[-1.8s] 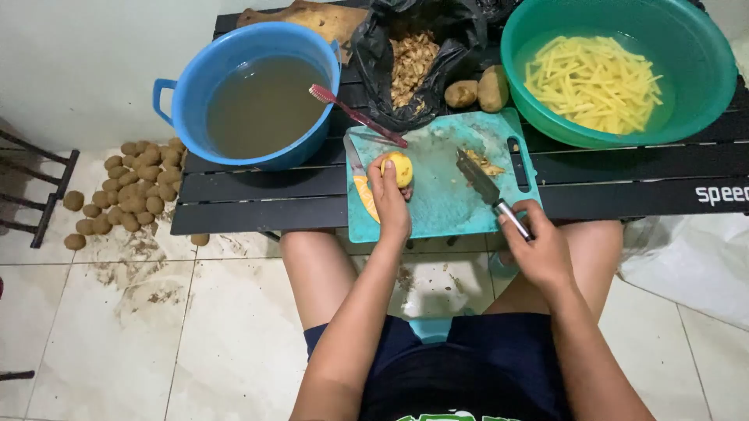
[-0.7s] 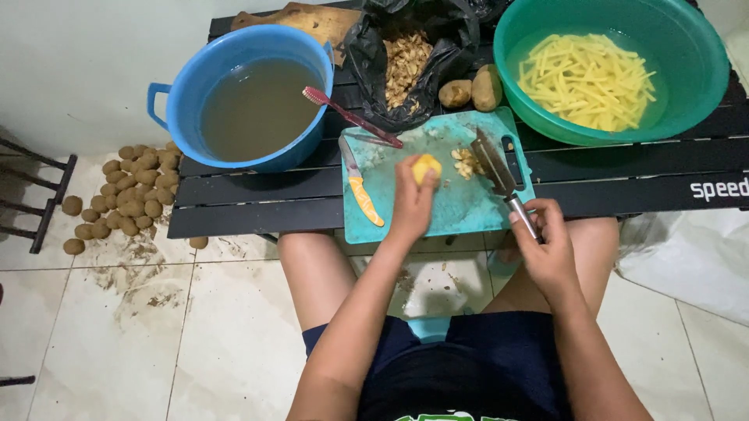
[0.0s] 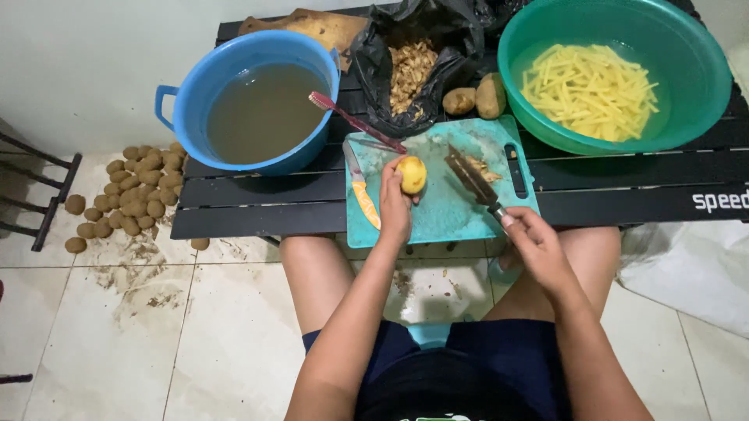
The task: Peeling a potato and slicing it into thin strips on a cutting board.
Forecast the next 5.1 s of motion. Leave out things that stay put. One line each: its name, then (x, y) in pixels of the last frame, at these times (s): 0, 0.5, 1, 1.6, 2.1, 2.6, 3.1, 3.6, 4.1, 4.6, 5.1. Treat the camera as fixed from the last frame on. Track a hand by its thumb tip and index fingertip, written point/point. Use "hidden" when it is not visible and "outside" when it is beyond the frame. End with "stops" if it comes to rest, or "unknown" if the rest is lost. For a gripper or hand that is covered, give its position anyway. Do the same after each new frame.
peeled yellow potato: (411, 174) (416, 184) (414, 182) (413, 184) (412, 175) (413, 175) (417, 178) (415, 172) (415, 187) (422, 190) (414, 184)
black-handled metal peeler: (485, 195) (468, 193) (457, 186) (449, 203) (458, 207) (505, 193) (454, 197) (440, 201) (443, 201) (443, 186) (436, 179)
left hand: (397, 172)/(404, 158) (416, 187)/(406, 169) (407, 177)/(414, 166) (409, 178)/(412, 168) (404, 171)/(411, 165) (416, 171)/(409, 162) (399, 166)/(419, 154) (393, 167)/(411, 159) (399, 170)/(416, 161) (407, 175)/(423, 171) (398, 171)/(414, 175)
right hand: (506, 220)/(500, 216) (478, 219)/(489, 207) (465, 212)/(473, 196) (462, 226)/(465, 211) (464, 230)/(476, 213) (510, 220)/(519, 204) (466, 226)/(467, 208) (449, 221)/(453, 206) (455, 216)/(460, 207) (454, 204)/(458, 197) (450, 199)/(454, 189)

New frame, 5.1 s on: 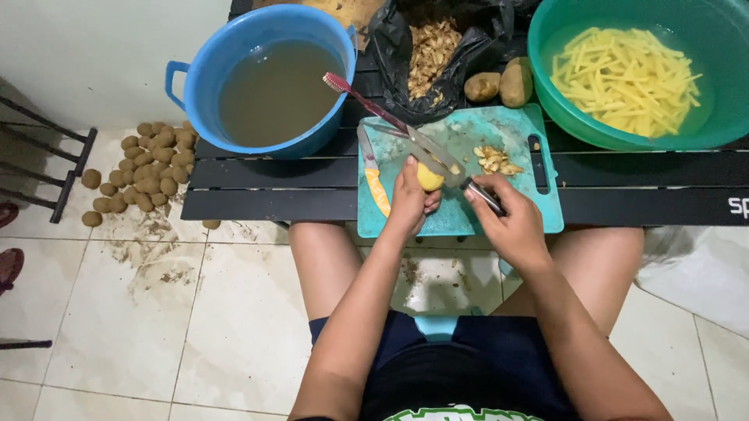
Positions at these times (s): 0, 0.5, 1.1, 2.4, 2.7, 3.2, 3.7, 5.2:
peeled yellow potato: (429, 175) (435, 173) (428, 178) (438, 184) (440, 183) (440, 182) (449, 181) (448, 192)
black-handled metal peeler: (454, 172) (482, 164) (461, 194) (461, 187) (463, 183) (467, 188) (497, 158) (480, 171)
left hand: (413, 161)/(430, 166) (415, 157)/(440, 153) (412, 157)/(433, 170) (419, 168)/(438, 163) (419, 168)/(436, 162) (420, 167)/(439, 170) (424, 167)/(451, 163) (440, 175)/(454, 175)
right hand: (468, 194)/(473, 184) (496, 184)/(500, 176) (474, 213)/(480, 205) (472, 208)/(480, 202) (474, 201)/(477, 196) (476, 209)/(484, 202) (508, 177)/(512, 173) (491, 190)/(496, 184)

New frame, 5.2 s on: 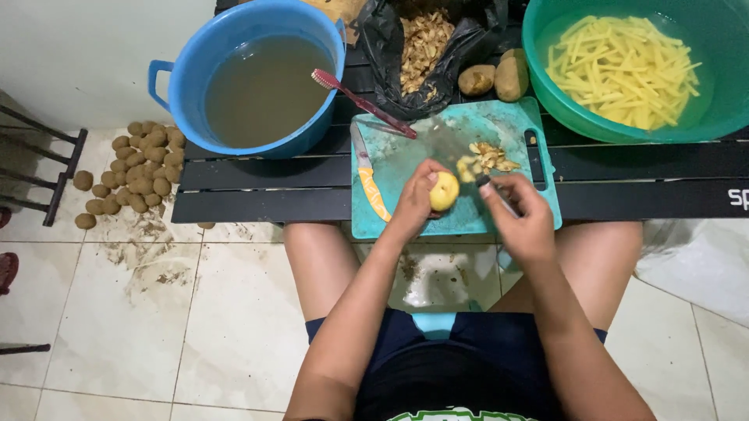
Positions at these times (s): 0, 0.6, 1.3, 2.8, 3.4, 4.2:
peeled yellow potato: (442, 191) (433, 179) (438, 193) (432, 180) (426, 177) (441, 187)
black-handled metal peeler: (474, 170) (461, 203) (464, 186) (477, 177) (466, 197) (470, 176)
left hand: (434, 174)/(448, 174) (417, 160)/(440, 157) (425, 174)/(437, 185) (420, 163)/(438, 167) (404, 157)/(431, 159) (423, 164)/(443, 173)
right hand: (486, 189)/(491, 183) (472, 222)/(481, 218) (478, 203)/(480, 202) (487, 198)/(496, 192) (477, 215)/(484, 211) (481, 193)/(484, 191)

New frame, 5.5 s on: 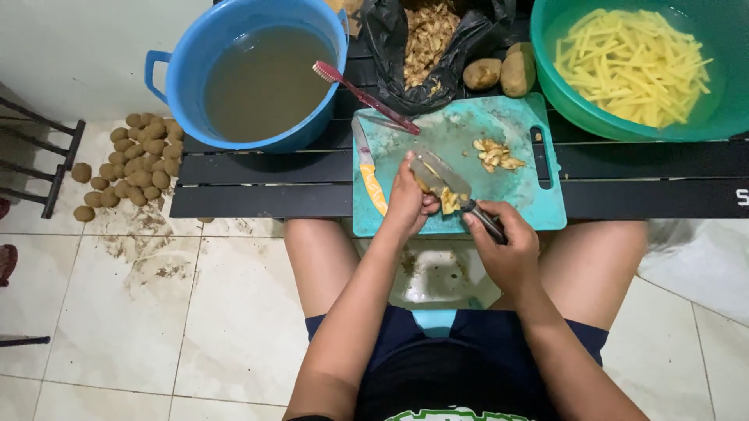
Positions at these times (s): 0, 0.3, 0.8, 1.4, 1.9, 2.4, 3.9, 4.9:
peeled yellow potato: (427, 180) (429, 179) (437, 182) (442, 188) (432, 187) (440, 182) stops
black-handled metal peeler: (458, 194) (461, 188) (481, 180) (475, 168) (474, 200) (483, 188) stops
left hand: (410, 153)/(428, 170) (415, 158)/(434, 171) (423, 155)/(445, 173) (433, 158)/(452, 178) (422, 160)/(434, 175) (426, 162)/(441, 166) (422, 164)/(446, 163) (419, 162)/(434, 158)
right hand: (469, 213)/(477, 208) (472, 206)/(477, 205) (491, 198)/(497, 191) (489, 188)/(494, 184) (487, 221)/(496, 212) (492, 209)/(498, 202) (493, 214)/(495, 214) (492, 215)/(498, 212)

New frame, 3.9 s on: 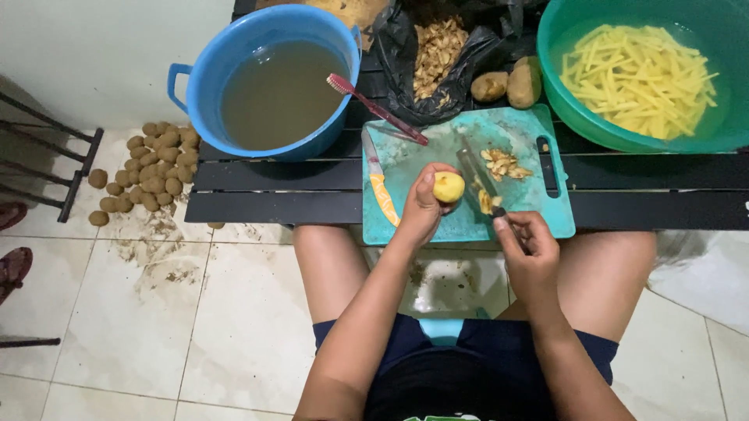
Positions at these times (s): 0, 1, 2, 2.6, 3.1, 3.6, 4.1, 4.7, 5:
black-handled metal peeler: (489, 196) (495, 196) (485, 201) (466, 208) (497, 195) (484, 205) (477, 214) (481, 206) (500, 190)
left hand: (432, 172)/(456, 172) (429, 170)/(444, 167) (419, 168)/(442, 160) (420, 166)/(442, 163) (421, 166)/(443, 165) (437, 178)/(444, 160) (422, 164)/(446, 161) (426, 179)/(433, 165) (438, 170)/(454, 163)
right hand: (502, 221)/(504, 222) (501, 223)/(507, 220) (491, 224)/(500, 222) (475, 232)/(482, 230) (505, 217)/(509, 217) (493, 226)/(497, 226) (487, 237)/(498, 233) (492, 228)/(499, 226) (506, 210)/(515, 209)

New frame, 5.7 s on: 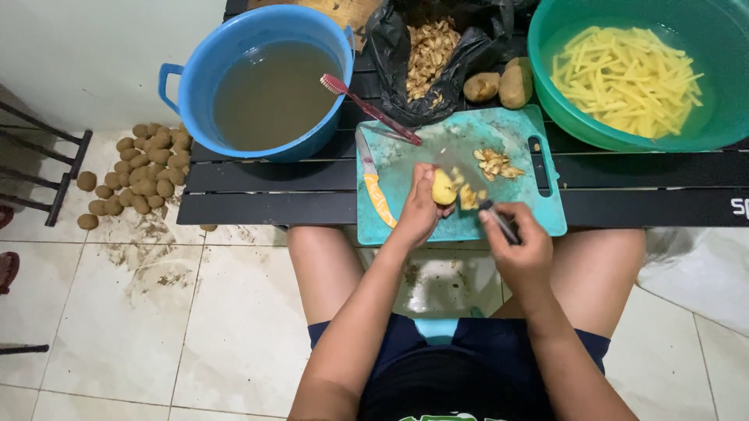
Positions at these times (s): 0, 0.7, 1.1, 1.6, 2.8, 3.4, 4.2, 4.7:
peeled yellow potato: (442, 187) (440, 178) (437, 188) (446, 182) (444, 187) (444, 185) (421, 175) (511, 181)
black-handled metal peeler: (479, 194) (468, 208) (466, 205) (474, 209) (474, 216) (514, 194) (489, 198) (514, 178)
left hand: (429, 172)/(440, 171) (421, 168)/(435, 176) (420, 175)/(434, 176) (424, 166)/(441, 176) (432, 175)/(454, 182) (430, 169)/(449, 170) (400, 160)/(439, 175) (533, 188)/(509, 167)
right hand: (484, 217)/(492, 215) (477, 228)/(487, 224) (476, 223)/(484, 220) (483, 233)/(492, 228) (483, 239)/(493, 231) (522, 218)/(526, 222) (494, 230)/(506, 220) (524, 214)/(534, 196)

